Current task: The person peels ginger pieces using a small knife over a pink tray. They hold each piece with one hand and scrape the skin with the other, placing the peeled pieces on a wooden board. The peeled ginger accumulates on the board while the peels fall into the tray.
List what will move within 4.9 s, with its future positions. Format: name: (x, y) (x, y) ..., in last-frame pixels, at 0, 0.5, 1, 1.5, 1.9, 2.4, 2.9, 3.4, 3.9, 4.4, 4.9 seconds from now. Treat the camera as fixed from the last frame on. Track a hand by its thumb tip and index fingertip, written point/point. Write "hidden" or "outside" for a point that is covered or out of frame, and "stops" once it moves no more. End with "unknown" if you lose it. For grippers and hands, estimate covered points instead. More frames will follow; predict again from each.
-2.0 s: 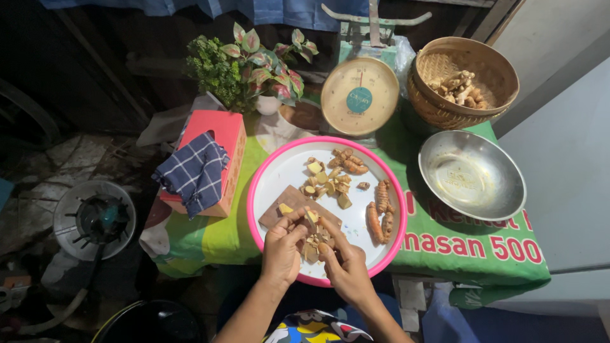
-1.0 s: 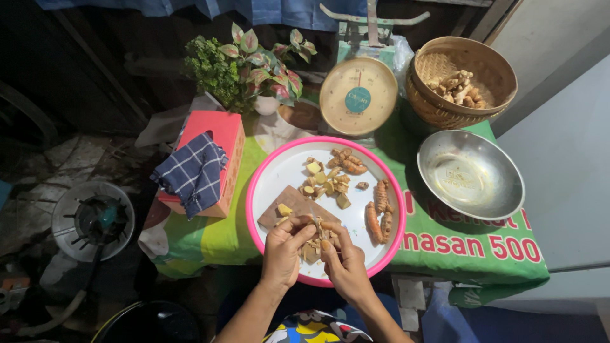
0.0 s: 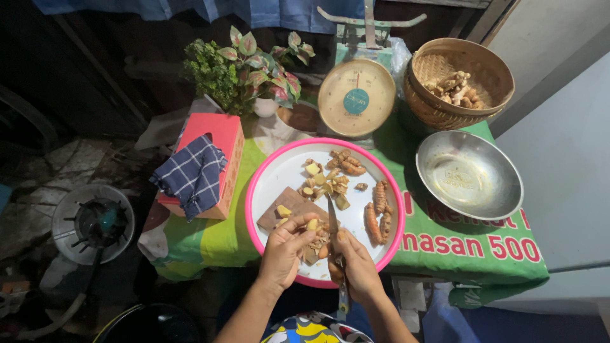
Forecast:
small kitchen knife: (335, 238) (324, 243) (320, 243) (320, 242) (327, 242) (337, 235) (316, 236) (315, 237) (318, 236) (332, 237) (322, 238)
left hand: (312, 233)/(315, 218) (307, 234)/(311, 216) (303, 241)/(312, 217) (308, 237)/(314, 220) (313, 234)/(315, 221) (309, 228)/(311, 213) (305, 233)/(304, 222) (306, 229)/(305, 221) (308, 231)/(305, 225) (307, 226)/(309, 217) (313, 235)/(311, 219)
right hand: (340, 232)/(324, 238) (325, 250)/(323, 229) (321, 251)/(316, 229) (321, 247)/(318, 231) (331, 239)/(326, 230) (340, 234)/(329, 225) (319, 251)/(322, 223) (318, 251)/(316, 226) (319, 246)/(319, 221) (335, 237)/(332, 229) (324, 247)/(322, 222)

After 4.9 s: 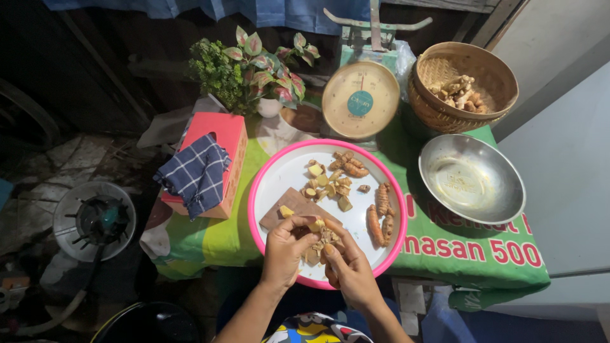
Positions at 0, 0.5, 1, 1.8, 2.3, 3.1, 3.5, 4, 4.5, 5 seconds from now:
small kitchen knife: (326, 240) (324, 239) (325, 234) (327, 240) (330, 236) (329, 238) (352, 241) (357, 244) (356, 226) (350, 212)
small yellow ginger piece: (316, 226) (318, 228) (318, 229) (317, 226) (319, 226) (316, 233) (290, 214) (288, 213) (284, 206) (281, 204)
left hand: (317, 237)/(315, 221) (317, 239)/(314, 225) (317, 239)/(313, 227) (313, 229)/(316, 221) (313, 229)/(316, 223) (306, 229)/(314, 227) (288, 221)/(286, 210) (295, 229)/(297, 223) (288, 224)/(291, 211) (319, 236)/(318, 226)
right hand: (329, 249)/(326, 223) (329, 250)/(325, 226) (333, 246)/(324, 226) (330, 249)/(328, 222) (336, 242)/(325, 224) (335, 245)/(324, 231) (355, 224)/(339, 244) (340, 245)/(341, 240) (342, 226)/(345, 218) (345, 205)/(354, 205)

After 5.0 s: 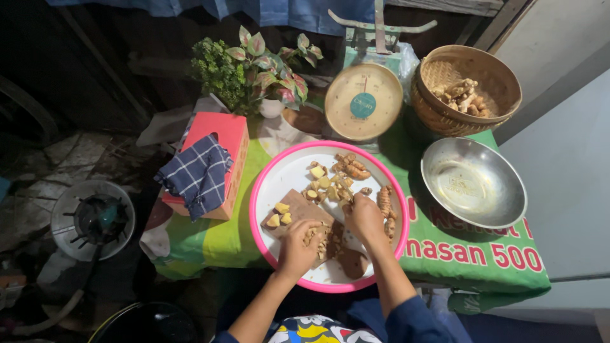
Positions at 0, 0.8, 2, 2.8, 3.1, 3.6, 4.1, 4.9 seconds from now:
small kitchen knife: (350, 212) (340, 239) (327, 238) (329, 242) (327, 237) (331, 235) (339, 236) (325, 236)
knobbly brown ginger piece: (347, 204) (322, 221) (320, 219) (319, 220) (321, 224) (325, 230) (326, 224) (319, 222)
left hand: (320, 235)/(318, 226) (313, 231)/(316, 212) (318, 233)/(319, 211) (317, 232)/(318, 212) (318, 237)/(318, 217) (324, 242)/(326, 226) (318, 235)/(321, 216) (319, 235)/(313, 216)
right hand: (345, 205)/(354, 204) (348, 244)/(341, 219) (329, 251)/(325, 227) (331, 254)/(325, 223) (331, 250)/(326, 228) (336, 246)/(332, 229) (340, 243)/(335, 221) (327, 250)/(326, 227)

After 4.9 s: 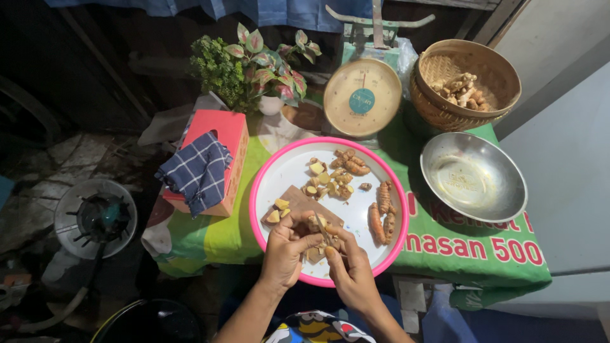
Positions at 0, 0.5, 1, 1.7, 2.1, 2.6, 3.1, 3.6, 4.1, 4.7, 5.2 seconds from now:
small kitchen knife: (325, 236) (330, 232) (329, 233) (341, 239) (324, 239) (328, 234) (344, 241) (352, 248) (345, 241) (323, 236) (322, 235)
left hand: (319, 236)/(313, 216) (324, 241)/(319, 220) (322, 241)/(317, 221) (319, 233)/(323, 216) (316, 232)/(318, 212) (320, 238)/(319, 220) (314, 229)/(316, 218) (313, 232)/(313, 217) (310, 226)/(315, 212) (310, 242)/(317, 210) (311, 239)/(322, 214)
right hand: (328, 251)/(327, 228) (334, 245)/(332, 225) (333, 249)/(332, 225) (348, 243)/(336, 229) (330, 254)/(330, 225) (333, 248)/(333, 228) (352, 239)/(337, 235) (362, 231)/(343, 241) (350, 243)/(345, 239) (329, 254)/(328, 224) (330, 254)/(325, 224)

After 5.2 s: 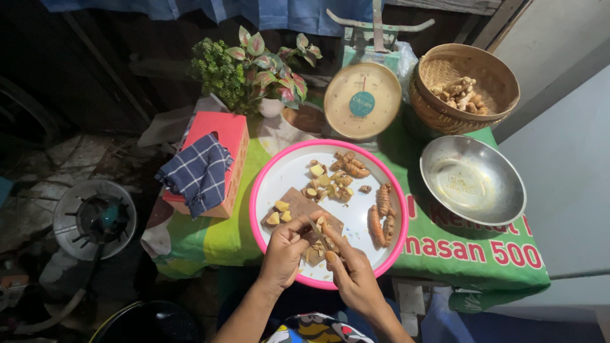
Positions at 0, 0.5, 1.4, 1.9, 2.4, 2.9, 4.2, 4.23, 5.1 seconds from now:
small kitchen knife: (321, 236) (325, 239) (327, 235) (333, 237) (332, 240) (327, 238) (346, 241) (348, 241) (323, 241)
knobbly brown ginger piece: (319, 223) (320, 227) (324, 225) (327, 231) (322, 226) (320, 229) (329, 232) (327, 232) (320, 225)
left hand: (311, 240)/(321, 215) (316, 237)/(319, 225) (320, 236)/(321, 226) (326, 244)/(327, 235) (319, 236)/(322, 221) (320, 241)/(324, 225) (323, 241)/(327, 219) (322, 240)/(327, 219) (314, 236)/(316, 219)
right hand: (329, 255)/(324, 225) (328, 250)/(324, 228) (334, 249)/(331, 223) (339, 243)/(332, 231) (337, 250)/(333, 225) (333, 253)/(328, 229) (354, 243)/(344, 228) (355, 243)/(345, 229) (328, 257)/(330, 225)

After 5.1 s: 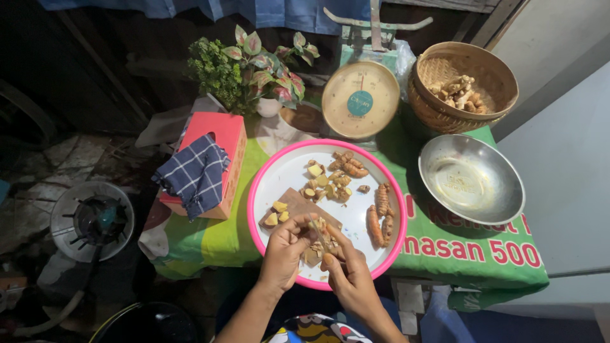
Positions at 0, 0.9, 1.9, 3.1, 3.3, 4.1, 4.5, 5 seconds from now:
small kitchen knife: (322, 241) (321, 236) (325, 241) (322, 237) (322, 236) (346, 245) (328, 236) (332, 236)
right hand: (327, 257)/(329, 225) (325, 252)/(324, 229) (330, 255)/(329, 227) (325, 249)/(324, 230) (324, 245)/(323, 228) (351, 225)/(341, 214) (325, 243)/(325, 223) (336, 237)/(323, 230)

